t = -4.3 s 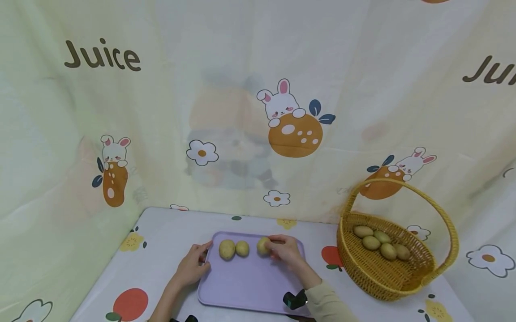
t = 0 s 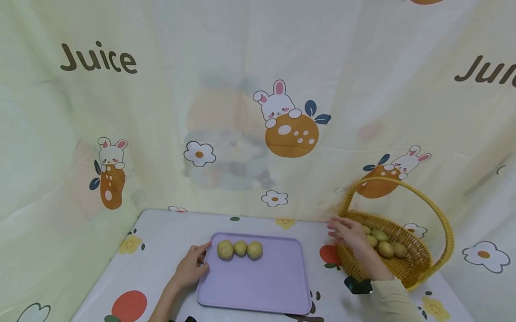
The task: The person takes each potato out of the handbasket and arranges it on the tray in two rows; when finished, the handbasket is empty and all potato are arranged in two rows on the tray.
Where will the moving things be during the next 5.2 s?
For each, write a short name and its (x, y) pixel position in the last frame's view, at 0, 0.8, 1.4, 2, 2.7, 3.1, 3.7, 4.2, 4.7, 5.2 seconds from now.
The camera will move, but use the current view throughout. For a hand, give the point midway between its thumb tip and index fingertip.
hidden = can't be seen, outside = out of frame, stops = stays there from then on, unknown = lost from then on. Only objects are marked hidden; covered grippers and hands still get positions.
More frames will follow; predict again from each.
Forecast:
yellow potato: (385, 250) hidden hidden (381, 251) (376, 251) (369, 246) (360, 244) (353, 239) (348, 235) (345, 230)
right hand: (337, 218) (378, 228) (383, 232) (383, 244) (383, 241) (376, 239) (367, 237) (362, 233) (358, 227) (354, 223)

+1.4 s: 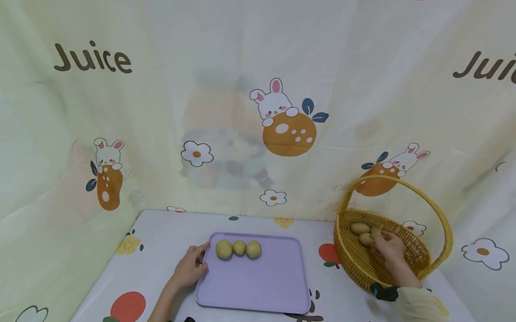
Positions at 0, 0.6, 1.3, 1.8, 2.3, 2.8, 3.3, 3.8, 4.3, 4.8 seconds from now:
yellow potato: hidden (380, 250) (375, 249) (368, 245) (359, 243) (352, 238) (347, 233) (343, 229) (329, 228) (309, 230)
right hand: (382, 230) (382, 242) (382, 240) (375, 237) (366, 235) (361, 231) (357, 226) (353, 222) (339, 221) (319, 224)

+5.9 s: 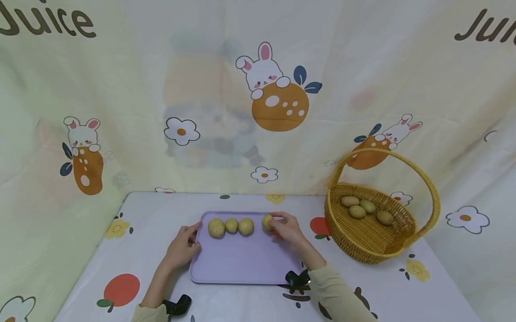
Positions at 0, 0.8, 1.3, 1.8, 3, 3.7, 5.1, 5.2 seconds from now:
right hand: (278, 217) (270, 220) (271, 220) (276, 219) (337, 196) (362, 203) (365, 211) (365, 211)

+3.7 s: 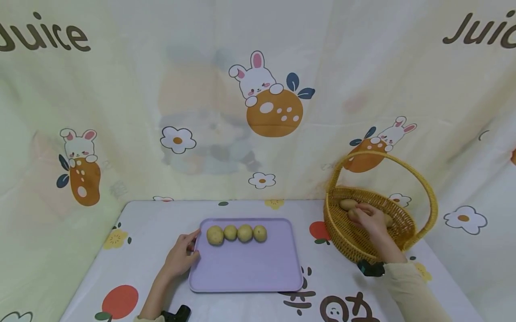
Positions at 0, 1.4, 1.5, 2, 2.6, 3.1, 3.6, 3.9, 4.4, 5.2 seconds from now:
yellow potato: (353, 215) (354, 216) (354, 217) (355, 218) (350, 224) (351, 221) (347, 216) (339, 212) (331, 210) (322, 211)
right hand: (360, 206) (364, 213) (364, 214) (362, 213) (357, 218) (358, 214) (354, 209) (347, 204) (339, 203) (330, 203)

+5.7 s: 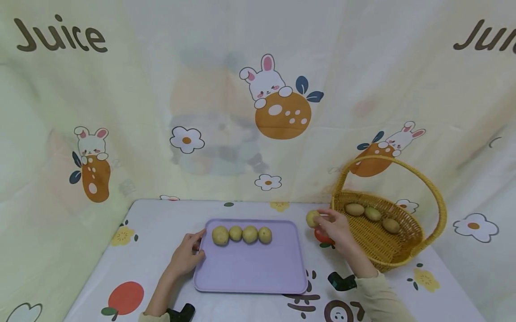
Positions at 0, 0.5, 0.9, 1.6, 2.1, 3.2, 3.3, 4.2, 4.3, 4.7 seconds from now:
yellow potato: (314, 219) (299, 224) (286, 228) (268, 229) (257, 232) (226, 253) (224, 254) stops
right hand: (322, 213) (308, 218) (295, 221) (277, 223) (266, 226) (237, 246) stops

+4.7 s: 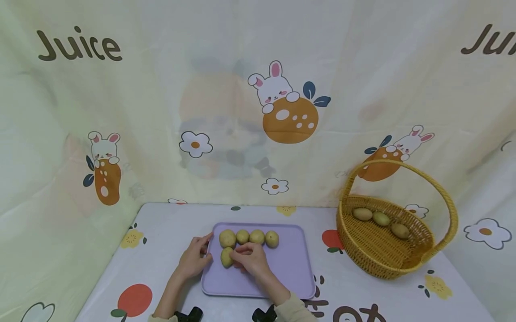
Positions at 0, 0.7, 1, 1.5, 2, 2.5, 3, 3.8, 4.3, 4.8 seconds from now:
brownish potato: (400, 231) (400, 231) (400, 231) (400, 231) (400, 231) (400, 231) (400, 229) (401, 228) (395, 231) (386, 236)
right hand: (243, 250) (265, 243) (274, 238) (304, 226) (337, 213) (368, 218) (391, 223) (400, 219) (399, 224) (391, 227)

